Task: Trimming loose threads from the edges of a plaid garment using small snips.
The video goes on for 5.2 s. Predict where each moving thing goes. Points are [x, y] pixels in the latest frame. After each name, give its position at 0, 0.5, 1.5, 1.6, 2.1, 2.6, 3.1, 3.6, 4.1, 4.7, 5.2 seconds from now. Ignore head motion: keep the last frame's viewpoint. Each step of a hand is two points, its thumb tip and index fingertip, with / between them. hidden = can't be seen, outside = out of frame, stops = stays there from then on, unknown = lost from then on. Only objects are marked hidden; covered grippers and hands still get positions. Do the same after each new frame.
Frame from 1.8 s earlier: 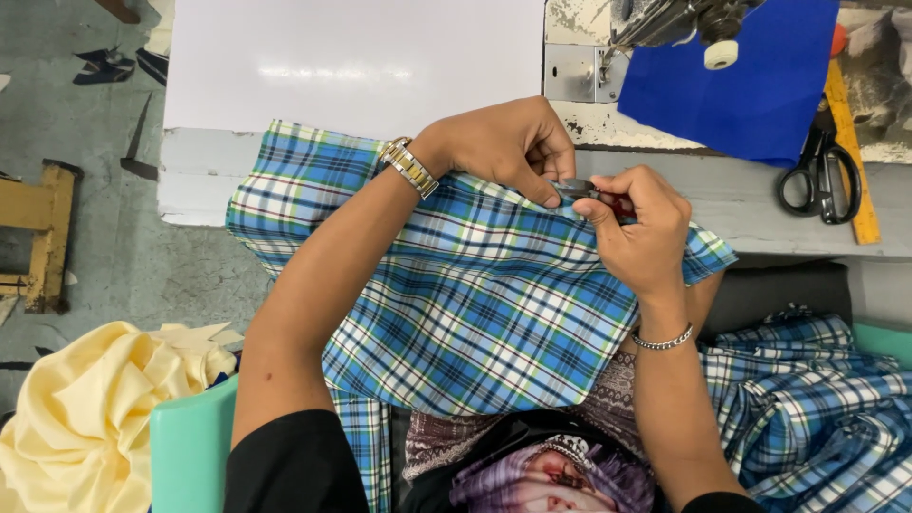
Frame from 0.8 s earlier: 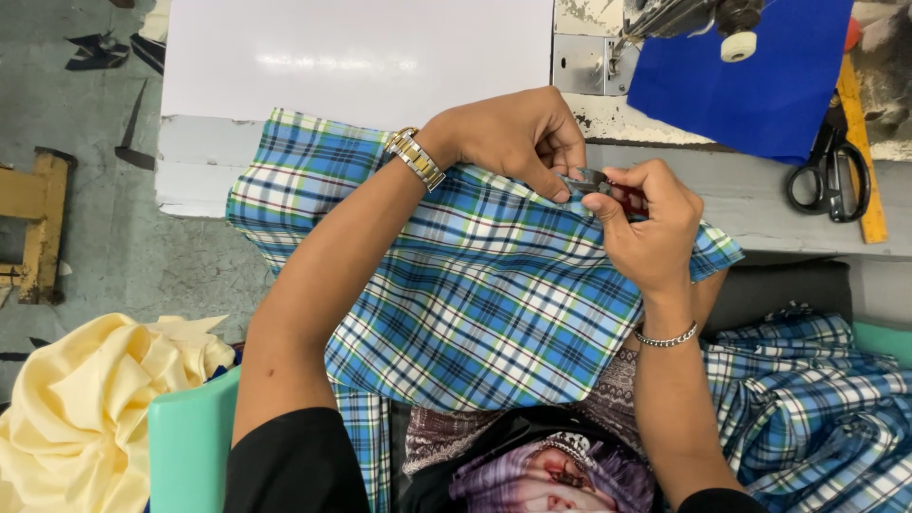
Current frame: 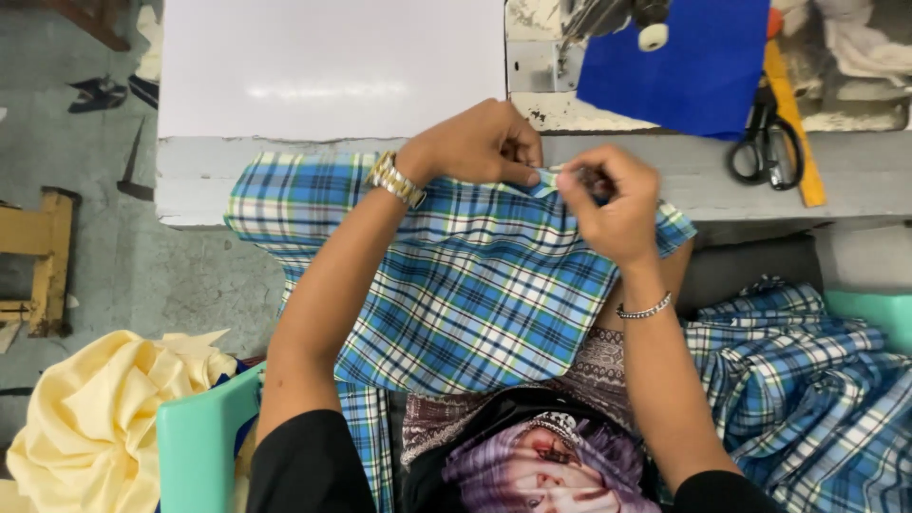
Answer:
blue plaid garment: [456, 271] [491, 356] outside outside [518, 392] [498, 296] [484, 285] [486, 283] [458, 295] [497, 308] [496, 323]
small red thread snips: [594, 182] [632, 269] hidden hidden [777, 255] [662, 174] [653, 169] [664, 170] [673, 175] [673, 183] [573, 205]
left hand: [542, 187]/[533, 184] [529, 281]/[527, 299] unknown
right hand: [559, 173]/[569, 171] [616, 269]/[619, 261] outside outside [719, 259]/[734, 283] [629, 178]/[638, 190] [626, 170]/[639, 182] [629, 168]/[641, 182] [638, 172]/[661, 194] [623, 177]/[641, 186] [549, 226]/[560, 185]

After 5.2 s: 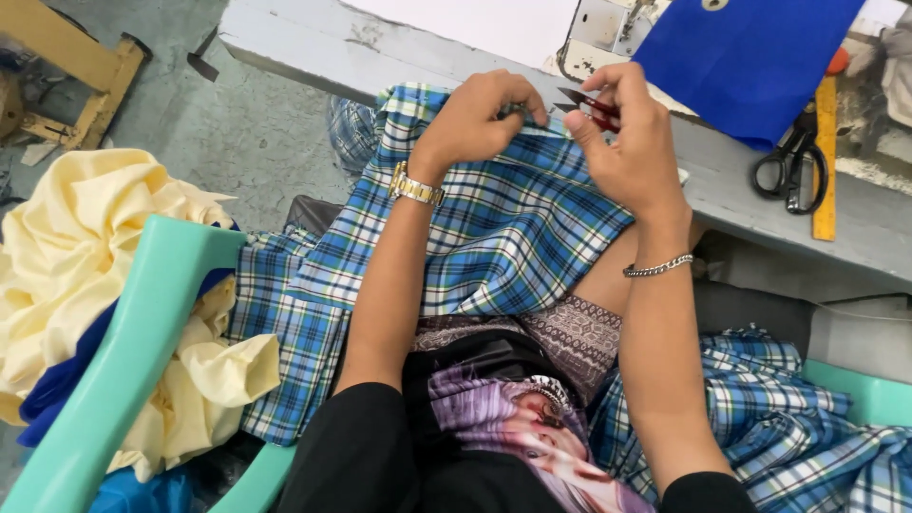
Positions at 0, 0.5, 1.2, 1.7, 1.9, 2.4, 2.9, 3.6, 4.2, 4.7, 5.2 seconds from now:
blue plaid garment: [484, 221] [474, 218] [468, 220] stops
small red thread snips: [596, 110] [598, 133] [583, 141] [592, 136] [583, 139] [584, 142] [584, 144] [583, 143] [583, 144] [589, 143] [632, 115]
left hand: [519, 121]/[541, 126] [540, 132]/[536, 134] [542, 136]/[531, 137] [542, 127]/[533, 136] [542, 126]/[533, 135] [543, 125]/[534, 135] [543, 125]/[532, 134] [543, 124]/[535, 133] [544, 124]/[533, 135] [544, 125]/[533, 134] [555, 136]/[538, 143]
right hand: [567, 116]/[590, 94] [575, 129]/[593, 131] [562, 132]/[586, 143] [572, 131]/[592, 136] [562, 135]/[588, 140] [561, 134]/[590, 149] [563, 134]/[590, 149] [560, 136]/[591, 151] [558, 137]/[589, 151] [568, 133]/[588, 142] [605, 112]/[631, 108]

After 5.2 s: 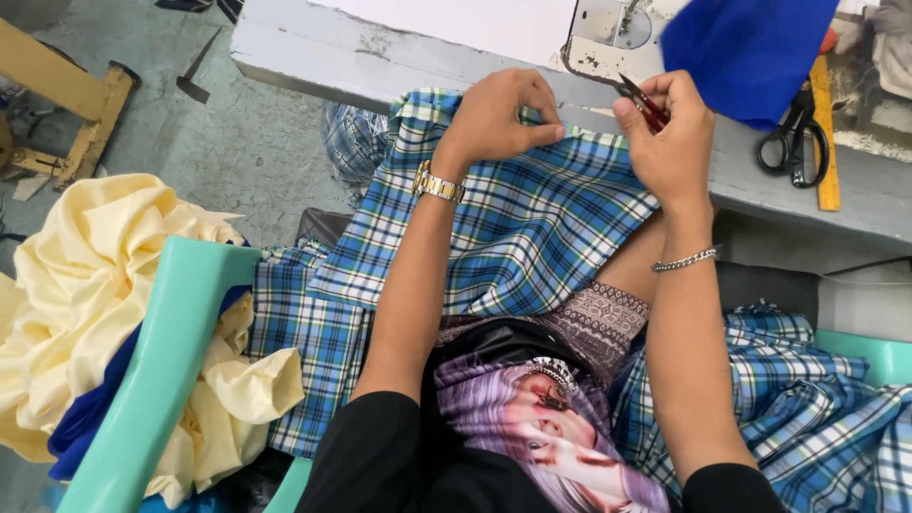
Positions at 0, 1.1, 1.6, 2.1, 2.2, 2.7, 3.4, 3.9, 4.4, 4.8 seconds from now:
blue plaid garment: [484, 217] [502, 225] [505, 200] [505, 199] [501, 214] [493, 220] stops
small red thread snips: [643, 103] [645, 126] [644, 114] [644, 103] [644, 101] [638, 125] [616, 131] [618, 134] stops
left hand: [568, 129]/[551, 137] [589, 149]/[576, 117] [591, 112]/[573, 104] [589, 118]/[559, 116] [583, 123]/[553, 124] [589, 139]/[576, 144] [587, 137]/[581, 140] stops
right hand: [616, 101]/[641, 96] [607, 156]/[632, 116] unknown

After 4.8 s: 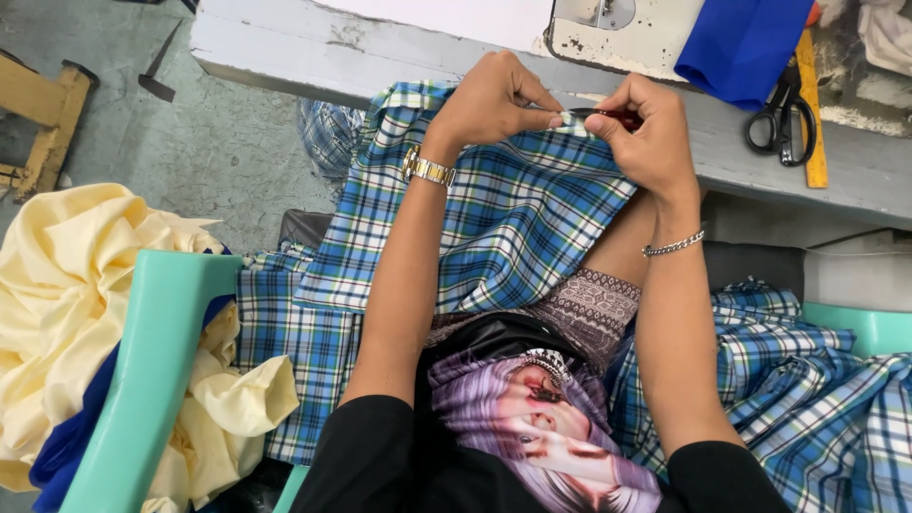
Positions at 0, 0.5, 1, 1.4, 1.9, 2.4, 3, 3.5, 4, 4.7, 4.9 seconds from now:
small red thread snips: [607, 115] [601, 115] [600, 114] [606, 109] [600, 106] [582, 104] [588, 104] [648, 112] [639, 142] [661, 91] [658, 95]
left hand: [569, 119]/[563, 117] [568, 119]/[562, 116] [567, 118]/[563, 117] [557, 122]/[551, 125] [553, 115]/[560, 82] [552, 124]/[558, 66] [554, 126]/[560, 70] [557, 131]/[556, 127] [573, 114]/[504, 119] [535, 80]/[559, 75] [521, 89]/[557, 103]
right hand: [583, 114]/[606, 119] [577, 117]/[604, 119] [578, 116]/[604, 118] [580, 112]/[607, 113] [575, 109]/[597, 107] [556, 110]/[581, 108] [562, 102]/[586, 106] [616, 112]/[621, 109] [592, 142]/[623, 145] [610, 90]/[627, 78] [618, 97]/[623, 88]

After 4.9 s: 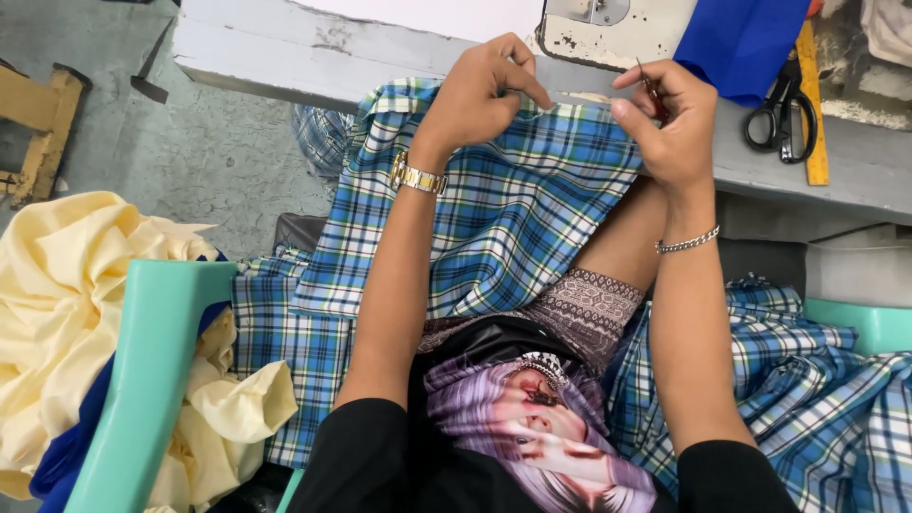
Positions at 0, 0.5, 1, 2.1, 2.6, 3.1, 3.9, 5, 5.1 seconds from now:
small red thread snips: [653, 95] [619, 112] [627, 105] [610, 115] [610, 116] [612, 115] [611, 115] [657, 123] [658, 124]
left hand: [513, 90]/[550, 105] [510, 87]/[536, 108] [587, 121]/[580, 126] [579, 127]/[554, 131] [578, 126]/[550, 130] [578, 128]/[554, 131] [580, 128]/[560, 133] [570, 162]/[578, 147] [573, 161]/[578, 148]
right hand: [611, 98]/[617, 88] [579, 129]/[601, 125] [589, 117]/[603, 109] [596, 111]/[612, 116] [595, 111]/[609, 117] [594, 113]/[611, 115] [591, 111]/[608, 117] [614, 111]/[617, 116] [612, 110]/[617, 118]

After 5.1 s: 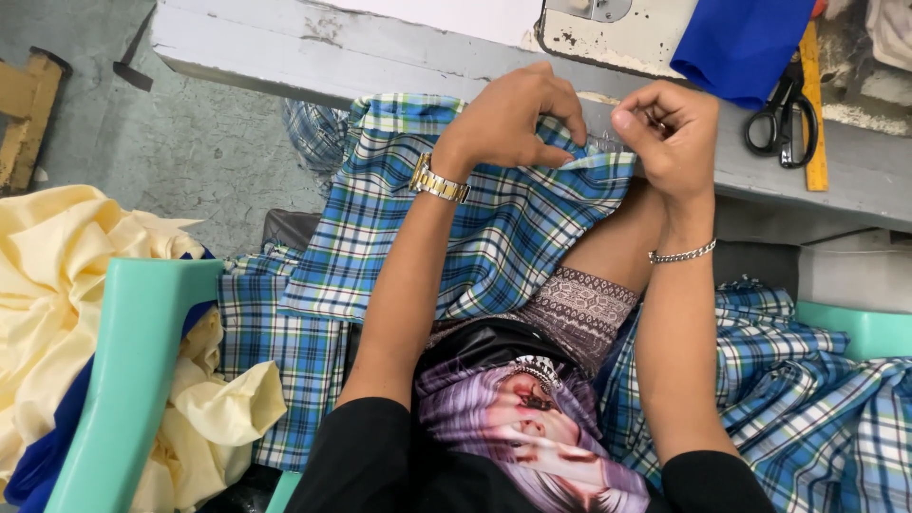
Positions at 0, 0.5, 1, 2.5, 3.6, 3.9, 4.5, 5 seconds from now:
small red thread snips: [658, 125] [638, 129] [648, 129] [653, 141] [643, 133] [623, 134] [639, 131] [721, 110]
left hand: [571, 162]/[576, 148] [565, 90]/[563, 106] [563, 112]/[562, 120] [562, 136]/[561, 123] [561, 127]/[585, 100] [561, 124]/[587, 95] [561, 128]/[591, 102] [572, 130]/[589, 106]
right hand: [611, 110]/[616, 119] [583, 128]/[605, 106] [597, 114]/[607, 99] [605, 149]/[615, 156] [594, 109]/[605, 96] [575, 118]/[579, 110] [581, 119]/[589, 105] [665, 78]/[671, 88]

